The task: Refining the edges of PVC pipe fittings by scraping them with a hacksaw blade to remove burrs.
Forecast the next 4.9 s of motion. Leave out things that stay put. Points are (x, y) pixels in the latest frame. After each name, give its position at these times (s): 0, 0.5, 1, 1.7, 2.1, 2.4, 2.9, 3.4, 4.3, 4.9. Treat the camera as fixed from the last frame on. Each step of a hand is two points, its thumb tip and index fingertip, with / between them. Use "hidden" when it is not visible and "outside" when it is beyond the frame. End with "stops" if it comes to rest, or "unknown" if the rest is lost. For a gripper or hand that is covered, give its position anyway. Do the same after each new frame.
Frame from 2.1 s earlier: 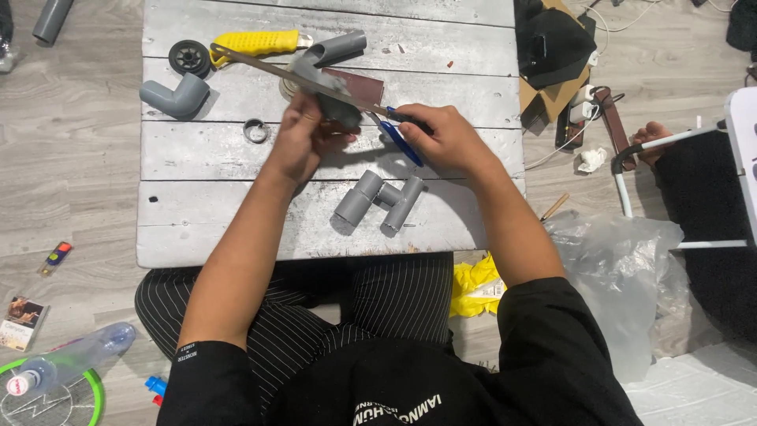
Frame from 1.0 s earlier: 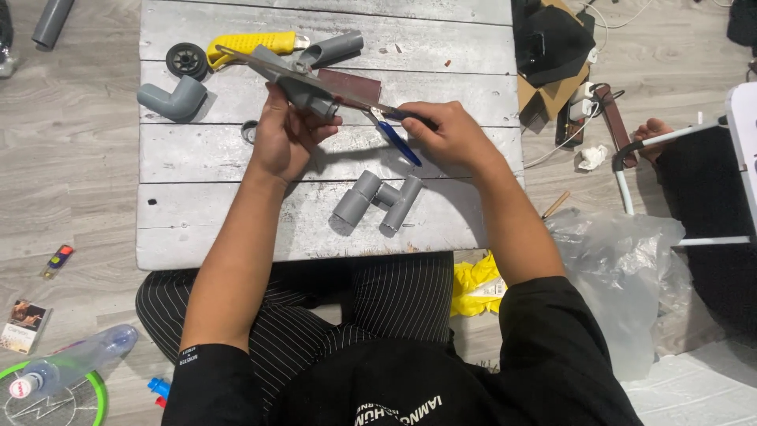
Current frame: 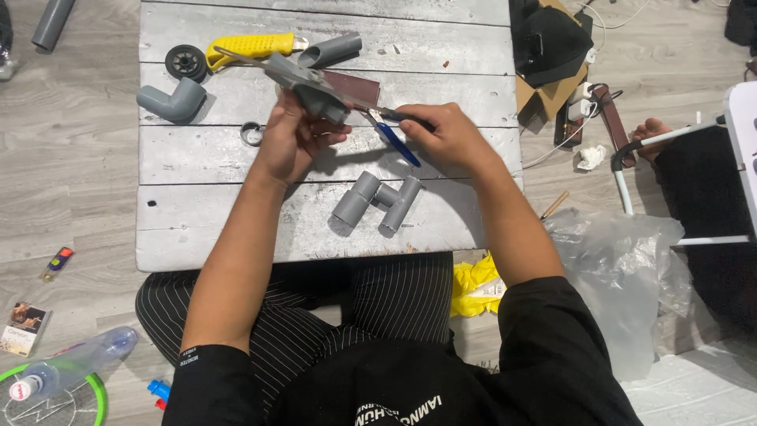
gray PVC valve fitting: (307, 89) (315, 97) (330, 118) (300, 101) (331, 122) (314, 113) (313, 111) (324, 111) (318, 113) (314, 109)
hacksaw blade with black handle: (324, 90) (322, 98) (306, 128) (324, 119) (307, 139) (315, 125) (317, 123) (332, 67) (332, 69) (319, 105)
left hand: (289, 92)/(311, 89) (292, 93)/(328, 93) (307, 91)/(347, 115) (271, 84)/(326, 96) (303, 93)/(343, 131) (287, 85)/(336, 111) (285, 85)/(338, 105) (298, 90)/(335, 109) (290, 87)/(332, 120) (299, 95)/(327, 105)
right hand: (400, 126)/(391, 117) (396, 127)/(392, 115) (384, 146)/(381, 124) (395, 136)/(393, 114) (383, 146)/(382, 125) (389, 136)/(391, 117) (389, 135)/(393, 117) (412, 118)/(397, 132) (417, 114)/(402, 125) (400, 120)/(399, 125)

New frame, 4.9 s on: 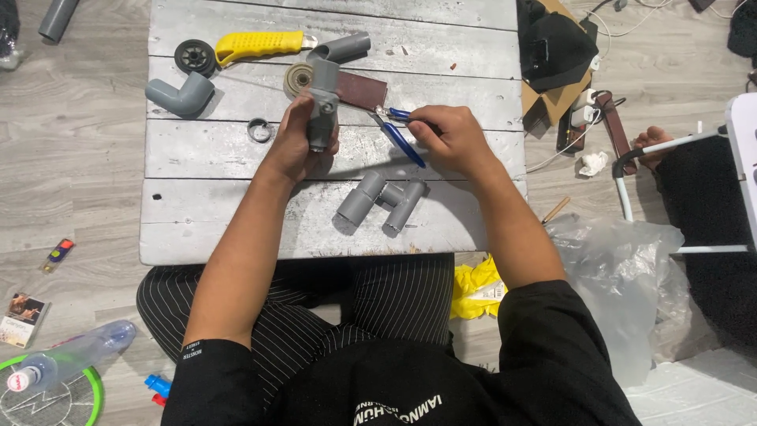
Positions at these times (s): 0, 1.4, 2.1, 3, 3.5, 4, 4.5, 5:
hacksaw blade with black handle: (329, 101) (325, 106) (330, 114) (334, 105) (333, 114) stops
left hand: (309, 91)/(335, 101) (360, 137)/(347, 111) (362, 137)/(344, 103) (353, 125)/(329, 96) (368, 134)/(343, 99) (369, 133)/(344, 100) (361, 132)/(343, 91) (362, 135)/(344, 97)

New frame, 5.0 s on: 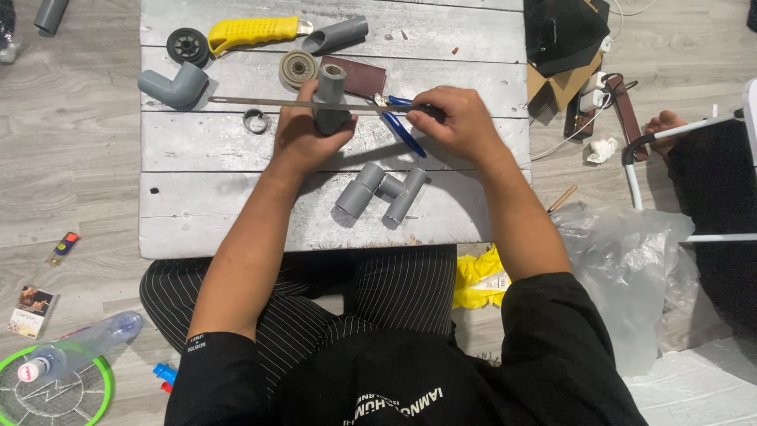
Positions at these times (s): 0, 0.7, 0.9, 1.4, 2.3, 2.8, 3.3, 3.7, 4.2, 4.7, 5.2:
gray PVC valve fitting: (330, 101) (336, 106) (323, 97) (326, 98) (317, 93) (324, 99) (337, 105) (347, 114) (296, 84) (300, 86) (302, 87)
hacksaw blade with black handle: (326, 105) (317, 113) (324, 103) (326, 103) (329, 99) (326, 107) (320, 116) (307, 126) (331, 93) (323, 97) (323, 99)
left hand: (357, 125)/(337, 86) (365, 129)/(340, 90) (361, 119)/(334, 86) (359, 119)/(338, 78) (357, 116)/(327, 85) (366, 119)/(335, 85) (373, 125)/(345, 90) (376, 135)/(350, 101) (335, 105)/(303, 75) (336, 106)/(318, 79) (340, 107)/(314, 72)
right hand: (410, 117)/(412, 110) (400, 118)/(406, 112) (407, 113)/(411, 109) (409, 117)/(409, 111) (408, 110)/(409, 107) (405, 114)/(407, 104) (400, 122)/(405, 110) (391, 126)/(392, 117) (410, 109)/(420, 99) (405, 114)/(413, 104) (405, 117)/(412, 106)

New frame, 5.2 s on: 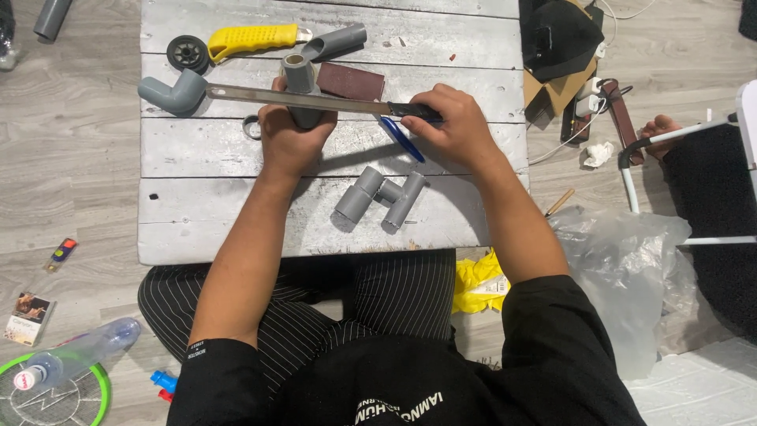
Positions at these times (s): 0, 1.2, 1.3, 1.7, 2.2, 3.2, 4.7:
gray PVC valve fitting: (302, 91) (348, 111) (319, 97) (338, 107) (345, 113) (353, 119) (358, 123)
hacksaw blade with black handle: (323, 103) (316, 118) (333, 102) (317, 115) (318, 121) (309, 133) (313, 142)
left hand: (339, 110)/(313, 76) (373, 133)/(343, 95) (356, 117)/(328, 88) (369, 128)/(340, 95) (375, 135)/(348, 99) (378, 142)/(353, 104) (380, 143)/(357, 107)
right hand: (404, 120)/(411, 109) (400, 121)/(401, 115) (409, 113)/(413, 106) (399, 121)/(400, 113) (398, 125)/(401, 116) (387, 133)/(390, 121) (391, 136)/(392, 122)

